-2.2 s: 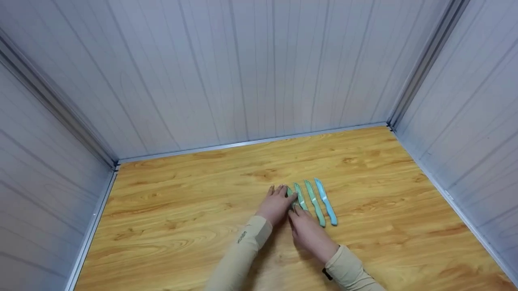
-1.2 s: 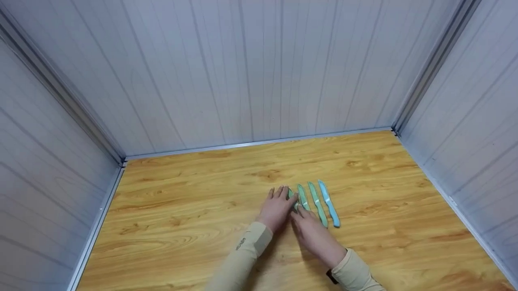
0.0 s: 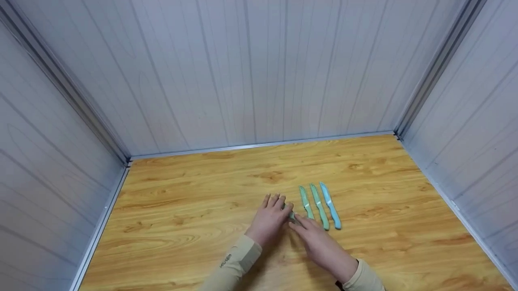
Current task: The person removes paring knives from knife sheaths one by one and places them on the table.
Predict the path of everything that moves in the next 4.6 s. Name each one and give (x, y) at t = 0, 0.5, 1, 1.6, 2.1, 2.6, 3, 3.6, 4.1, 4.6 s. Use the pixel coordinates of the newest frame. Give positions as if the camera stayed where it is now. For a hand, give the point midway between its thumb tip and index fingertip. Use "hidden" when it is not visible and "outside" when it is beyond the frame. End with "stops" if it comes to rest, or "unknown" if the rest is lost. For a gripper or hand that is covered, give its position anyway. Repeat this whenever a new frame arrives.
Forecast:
green paring knife with white blade: (294, 218) (292, 220) (292, 222) (290, 222) (289, 225) (289, 226) stops
green knife sheath: (287, 210) (284, 212) (283, 218) (281, 222) (281, 227) (280, 228) stops
left hand: (286, 210) (284, 214) (282, 219) (283, 222) (285, 224) (284, 226) stops

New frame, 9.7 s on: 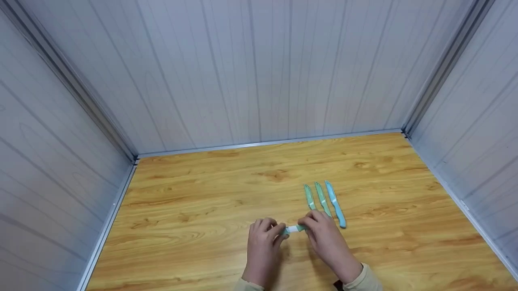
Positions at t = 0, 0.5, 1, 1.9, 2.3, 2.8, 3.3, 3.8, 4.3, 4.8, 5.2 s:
green paring knife with white blade: (300, 228) (301, 228) (302, 228) (303, 228) (303, 228) (304, 228) (310, 225) (309, 226) (311, 226) (309, 224) (305, 227)
right hand: (298, 226) (299, 227) (299, 227) (301, 227) (301, 228) (303, 227) (308, 225) (307, 226) (309, 225) (305, 224) (300, 228)

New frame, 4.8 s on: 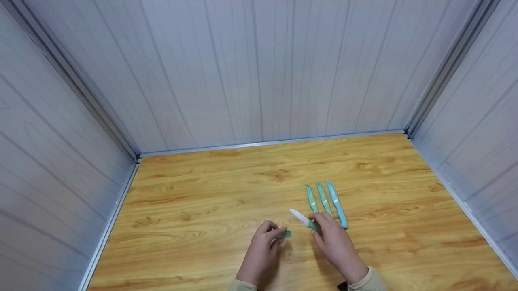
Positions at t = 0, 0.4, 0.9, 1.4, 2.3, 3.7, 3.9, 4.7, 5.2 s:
green paring knife with white blade: (311, 225) (307, 228) (306, 228) (305, 228) (304, 228) (302, 222) (301, 220) (298, 215) (298, 211)
green knife sheath: (282, 235) (281, 235) (280, 238) (279, 236) (284, 235) (283, 223) (283, 222) (284, 217) (285, 215)
left hand: (283, 233) (280, 231) (280, 236) (284, 235) (282, 227) (279, 216) (280, 215) (280, 210) (283, 208)
right hand: (306, 224) (301, 228) (301, 229) (300, 229) (299, 225) (297, 220) (298, 218) (295, 214) (296, 210)

